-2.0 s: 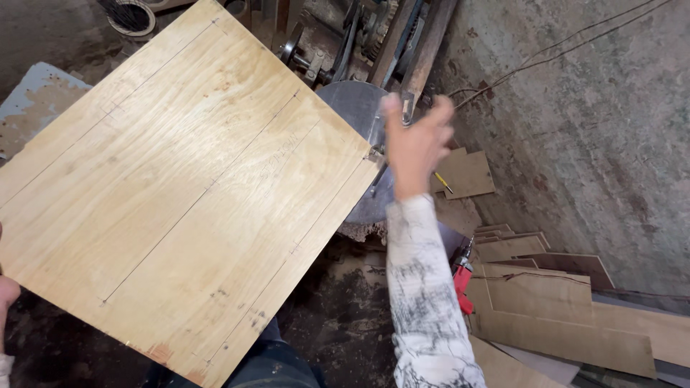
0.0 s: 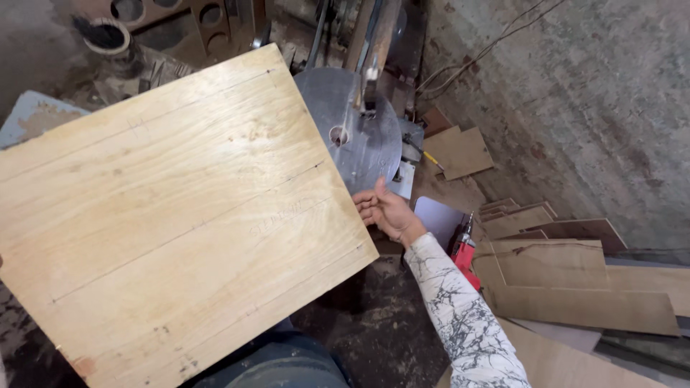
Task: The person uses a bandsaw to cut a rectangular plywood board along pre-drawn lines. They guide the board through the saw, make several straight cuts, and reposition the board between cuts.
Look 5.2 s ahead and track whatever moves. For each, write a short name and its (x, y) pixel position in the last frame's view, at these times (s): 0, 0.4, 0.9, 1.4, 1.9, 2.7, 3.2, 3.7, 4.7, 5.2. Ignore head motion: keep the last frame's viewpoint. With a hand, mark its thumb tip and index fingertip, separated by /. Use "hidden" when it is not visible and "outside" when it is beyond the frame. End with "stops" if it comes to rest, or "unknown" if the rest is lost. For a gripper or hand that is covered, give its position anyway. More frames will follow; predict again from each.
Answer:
rectangular plywood board with pencil lines: (181, 228) (143, 208) (122, 194) (132, 185) (133, 186) (117, 185) (117, 185) (121, 183) (131, 184) (115, 174)
right hand: (384, 175)/(351, 203) (344, 140)/(301, 162) (324, 130)/(293, 144) (303, 163)/(284, 149) (307, 162)/(289, 151) (302, 162)/(282, 154) (305, 159)/(291, 154) (303, 157)/(290, 154) (289, 148)/(309, 146) (304, 143)/(314, 141)

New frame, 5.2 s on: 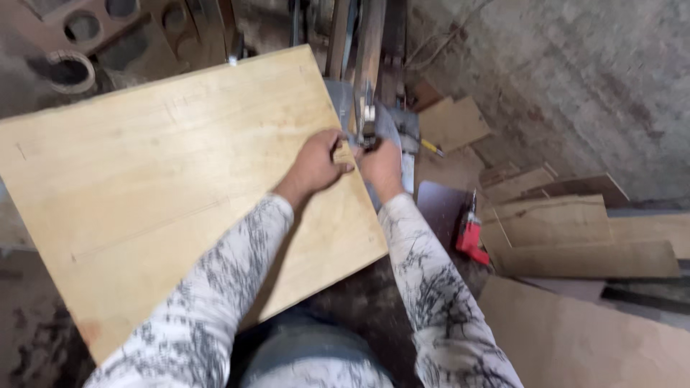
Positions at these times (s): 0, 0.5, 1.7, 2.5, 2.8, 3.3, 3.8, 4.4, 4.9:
rectangular plywood board with pencil lines: (194, 199) (197, 200) (197, 199) (189, 201) (197, 209) (194, 207) (201, 209) (221, 213) (279, 202)
left hand: (352, 167)/(348, 137) (348, 157)/(346, 137) (347, 153)/(348, 141) (348, 177)/(347, 152) (349, 177)/(348, 149) (340, 172)/(341, 145) (35, 247)/(39, 253) (116, 294)/(126, 301) (192, 297)/(209, 307)
right hand: (358, 146)/(367, 142) (373, 143)/(375, 136) (350, 111)/(368, 96) (371, 175)/(365, 161) (363, 91)/(372, 104) (353, 177)/(364, 178) (352, 181)/(362, 182) (416, 190)/(430, 159) (413, 240)/(408, 247)

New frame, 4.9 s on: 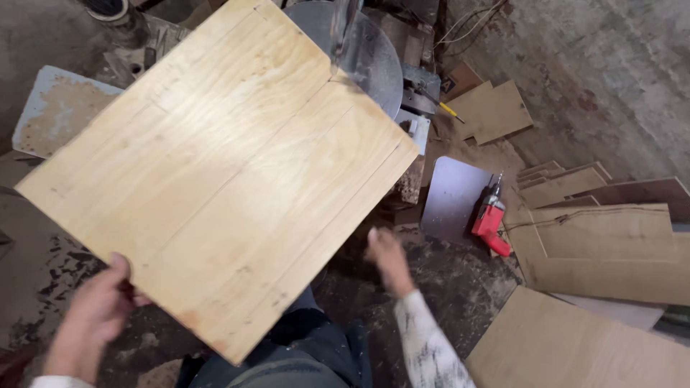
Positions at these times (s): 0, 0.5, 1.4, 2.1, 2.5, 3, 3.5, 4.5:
rectangular plywood board with pencil lines: (232, 175) (264, 158) (294, 153) (307, 151) (302, 157) stops
left hand: (118, 255)/(141, 268) (207, 285)/(219, 288) (166, 211)/(179, 221) (174, 212)/(180, 227) (167, 214)/(175, 226) (165, 213)/(172, 229) (168, 216)/(174, 230) (171, 220)/(177, 234)
right hand: (372, 232)/(369, 239) (358, 261)/(339, 258) (394, 250)/(377, 250) (401, 258)/(386, 259) (395, 266)/(379, 266) (394, 265)/(378, 267) (397, 262)/(382, 266) (401, 255)/(390, 258)

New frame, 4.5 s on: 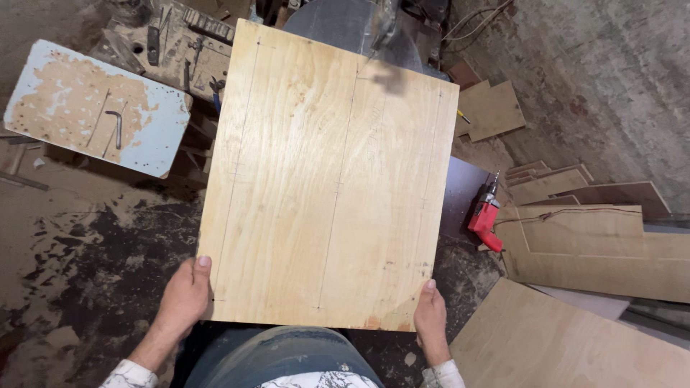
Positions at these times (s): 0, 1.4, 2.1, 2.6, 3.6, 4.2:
right hand: (430, 281)/(415, 280) (423, 292)/(405, 293) (423, 288)/(406, 289) (424, 286)/(407, 288) (425, 283)/(406, 283) (424, 281)/(407, 282)

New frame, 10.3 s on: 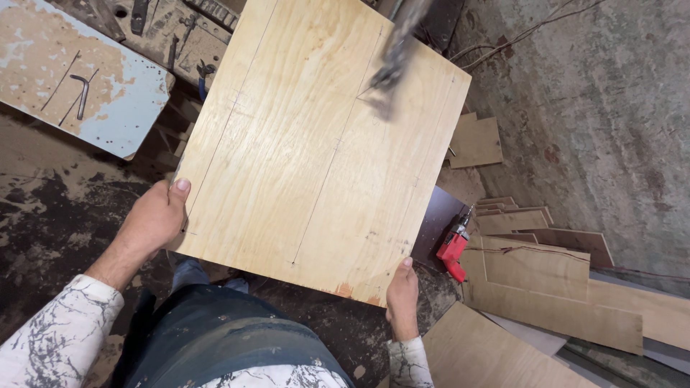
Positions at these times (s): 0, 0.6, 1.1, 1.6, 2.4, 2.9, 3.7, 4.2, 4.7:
rectangular plywood board with pencil lines: (328, 131) (328, 131) (329, 130) (329, 126) (329, 122) (330, 120) (330, 115) (330, 111) (329, 108)
left hand: (184, 180)/(177, 195) (184, 178)/(178, 188) (184, 176)/(179, 190) (183, 176)/(178, 188) (183, 174)/(178, 190) (181, 171)/(177, 187) (179, 167)/(175, 184) (178, 162)/(172, 177) (179, 156)/(175, 168)
right hand: (409, 260)/(390, 258) (408, 258)/(388, 254) (408, 258)/(389, 253) (410, 255)/(394, 251) (412, 251)/(393, 247) (413, 248)/(396, 248) (413, 242)/(397, 242) stops

